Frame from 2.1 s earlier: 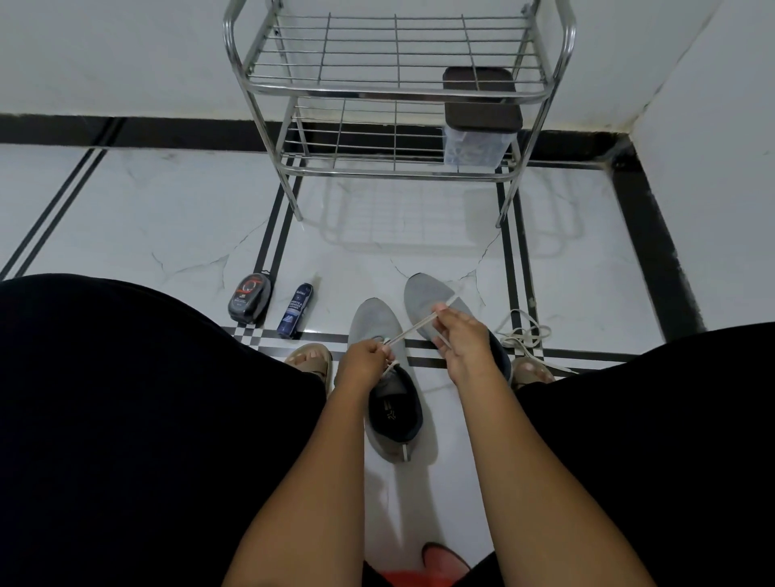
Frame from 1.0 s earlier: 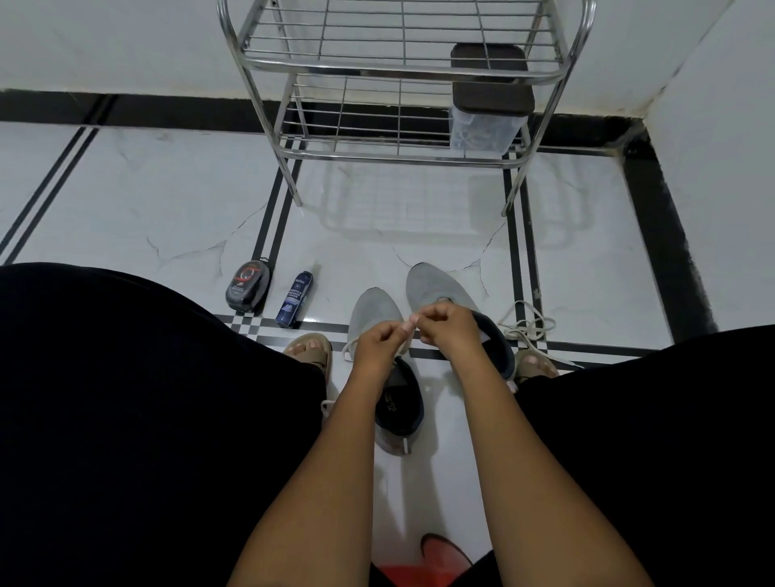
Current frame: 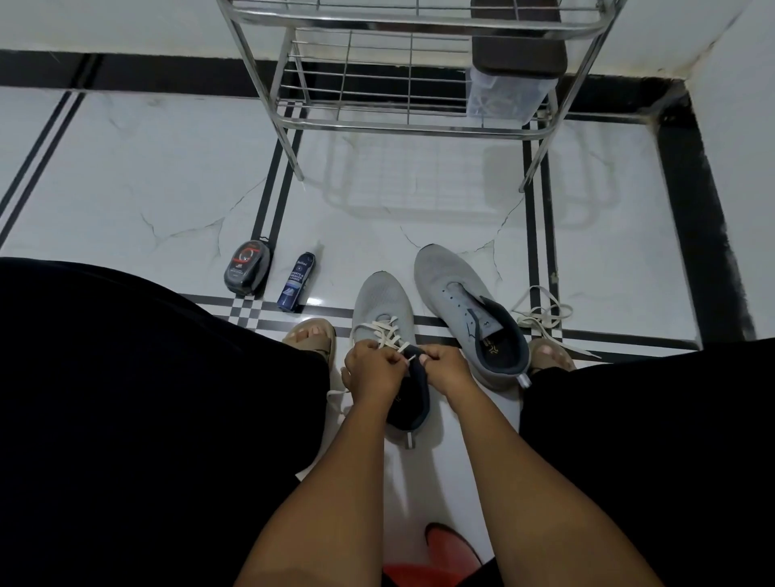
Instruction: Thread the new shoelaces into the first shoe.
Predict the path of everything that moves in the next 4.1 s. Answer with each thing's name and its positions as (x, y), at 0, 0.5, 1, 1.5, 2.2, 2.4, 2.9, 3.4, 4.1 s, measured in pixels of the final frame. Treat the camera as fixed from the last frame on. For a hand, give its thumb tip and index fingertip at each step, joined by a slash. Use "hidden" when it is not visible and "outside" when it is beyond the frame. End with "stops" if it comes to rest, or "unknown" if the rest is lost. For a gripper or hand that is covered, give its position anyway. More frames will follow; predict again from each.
white shoelace: (387, 336) (389, 332) (387, 340) (395, 342) (395, 342) (395, 343) (397, 345) (397, 361) (395, 363)
left hand: (402, 358)/(402, 357) (402, 353)/(402, 350) (381, 379)/(344, 369) (376, 372)/(368, 376) (368, 357)/(373, 372) (377, 358)/(377, 372) (360, 341)/(357, 345) (387, 266)/(378, 293) (407, 250)/(395, 253)
right hand: (420, 360)/(408, 353) (418, 357)/(406, 352) (436, 353)/(431, 354) (520, 293)/(514, 289) (435, 366)/(432, 355) (421, 359)/(422, 368) (445, 320)/(443, 326) (421, 240)/(416, 237) (418, 234)/(417, 228)

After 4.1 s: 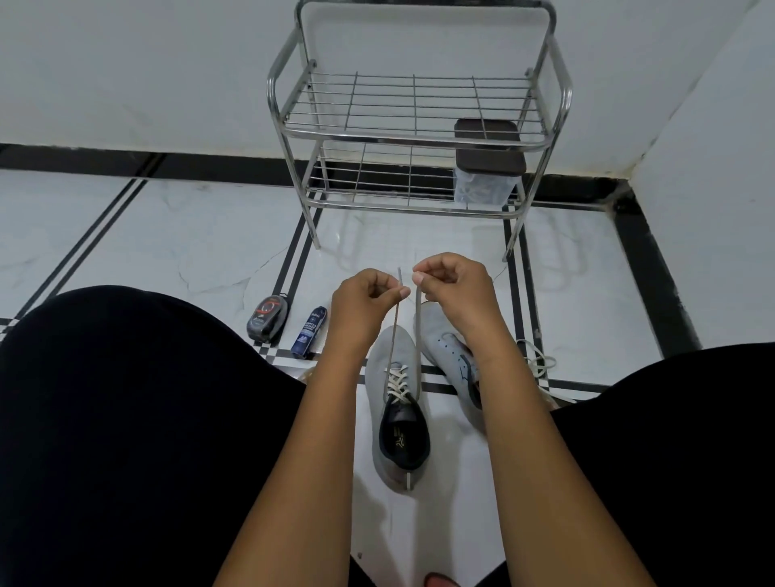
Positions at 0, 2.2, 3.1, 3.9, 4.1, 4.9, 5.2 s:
left hand: (407, 289)/(398, 291) (369, 401)/(369, 404) (389, 322)/(391, 328) (414, 291)/(411, 296) stops
right hand: (415, 277)/(415, 272) (414, 404)/(417, 405) (444, 337)/(434, 342) (410, 275)/(413, 275) (410, 277)/(415, 278) (419, 271)/(418, 272) (414, 271)/(415, 274)

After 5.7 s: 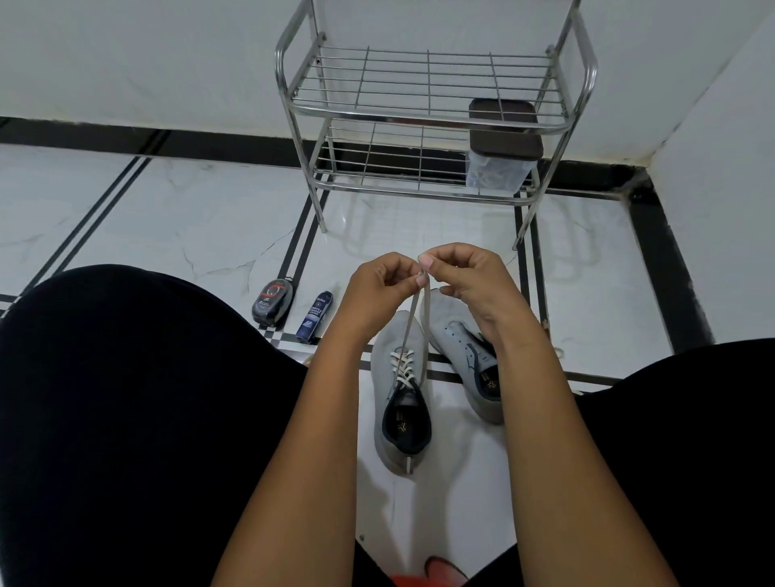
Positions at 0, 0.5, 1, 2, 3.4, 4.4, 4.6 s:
left hand: (424, 278)/(422, 278) (409, 273)/(406, 275) (371, 382)/(376, 383) (385, 382)/(381, 400) (413, 264)/(394, 230) (425, 279)/(429, 278) (423, 279)/(426, 276)
right hand: (422, 258)/(422, 261) (420, 298)/(418, 298) (429, 383)/(429, 394) (417, 397)/(420, 402) (425, 259)/(425, 260) (426, 256)/(422, 257) (439, 247)/(433, 246)

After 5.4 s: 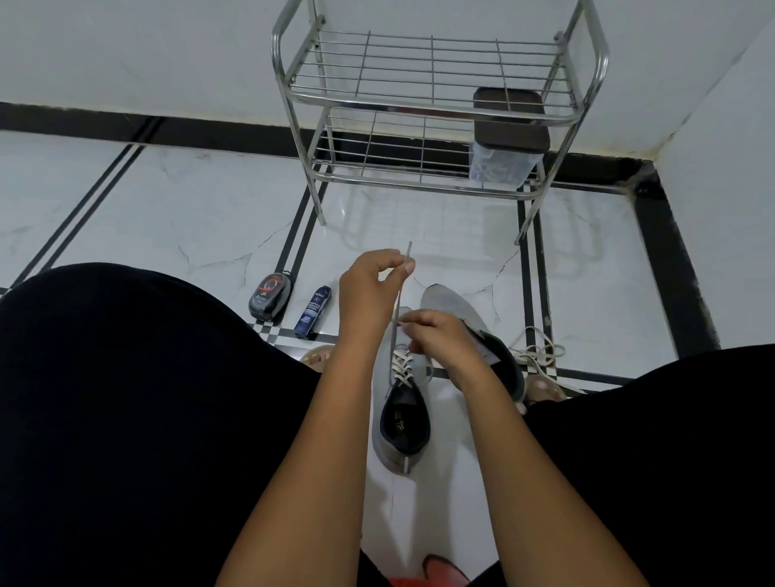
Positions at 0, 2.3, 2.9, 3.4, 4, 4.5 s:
left hand: (407, 262)/(408, 260) (330, 358)/(318, 365) (366, 374)/(369, 378) (365, 362)/(383, 366) (390, 358)/(395, 349) (391, 361)/(391, 352)
right hand: (405, 324)/(396, 323) (484, 367)/(512, 374) (414, 376)/(417, 388) (418, 357)/(414, 354) (405, 364)/(400, 351) (405, 366)/(401, 354)

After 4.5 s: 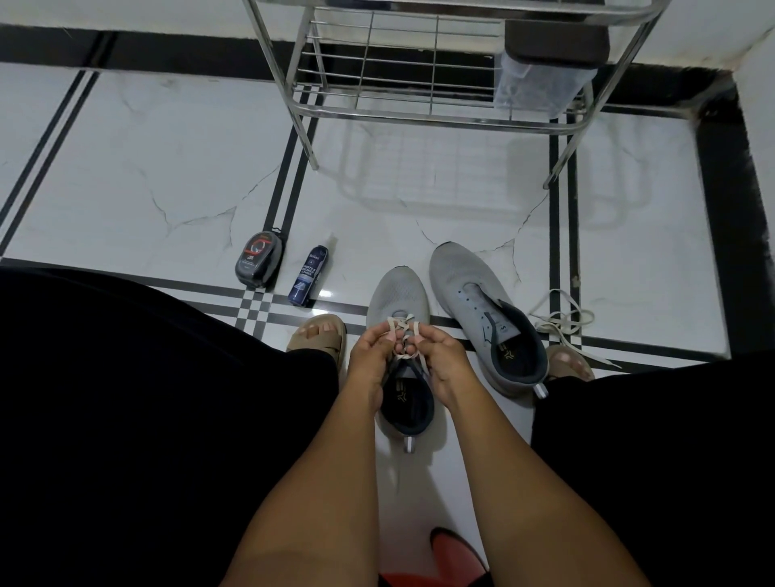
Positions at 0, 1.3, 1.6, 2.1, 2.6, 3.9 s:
white shoelace: (403, 335) (405, 338) (406, 342) (409, 344) (405, 349) (380, 276)
left hand: (396, 338)/(396, 326) (406, 349)/(395, 336) (402, 355)/(388, 338) (404, 360)/(417, 348) (383, 358)/(381, 366) (377, 369)/(374, 387)
right hand: (412, 342)/(407, 329) (402, 340)/(401, 348) (409, 355)/(412, 354) (422, 353)/(422, 353) (431, 352)/(439, 375) (417, 416)/(424, 420)

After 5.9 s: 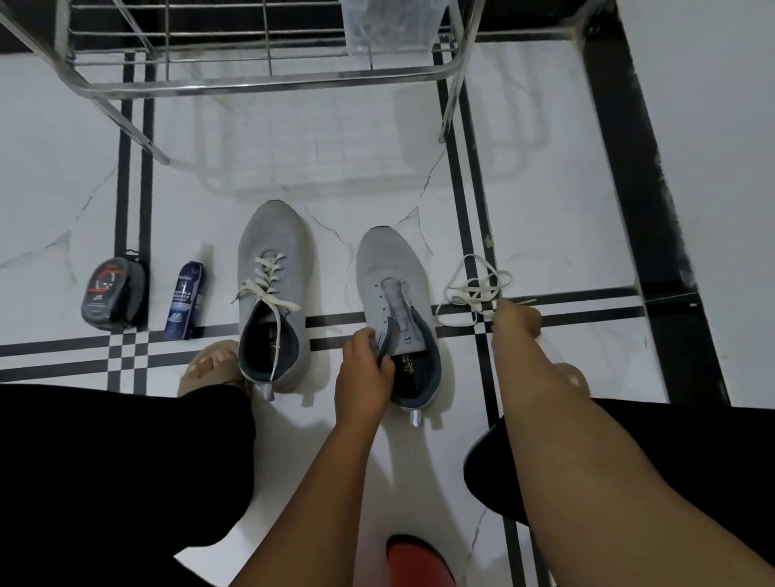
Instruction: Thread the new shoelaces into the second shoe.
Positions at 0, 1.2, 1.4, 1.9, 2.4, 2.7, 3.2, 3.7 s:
grey sneaker: (398, 321) (383, 424) (381, 424) (378, 425) (379, 427) (378, 426) (374, 428) (377, 418)
white shoelace: (477, 292) (472, 311) (473, 307) stops
left hand: (384, 355)/(375, 333) (375, 382)/(356, 387) (354, 394)/(357, 396) (358, 388)/(367, 392) (358, 390)/(366, 391) (356, 392)/(367, 388) (353, 393)/(362, 385) (355, 386)/(363, 379)
right hand: (502, 303)/(500, 308) (384, 384)/(385, 385) (384, 390)/(380, 392) (381, 382)/(381, 386) (379, 382)/(375, 392) (379, 377)/(376, 387) (379, 381)/(369, 391) (386, 378)/(377, 385)

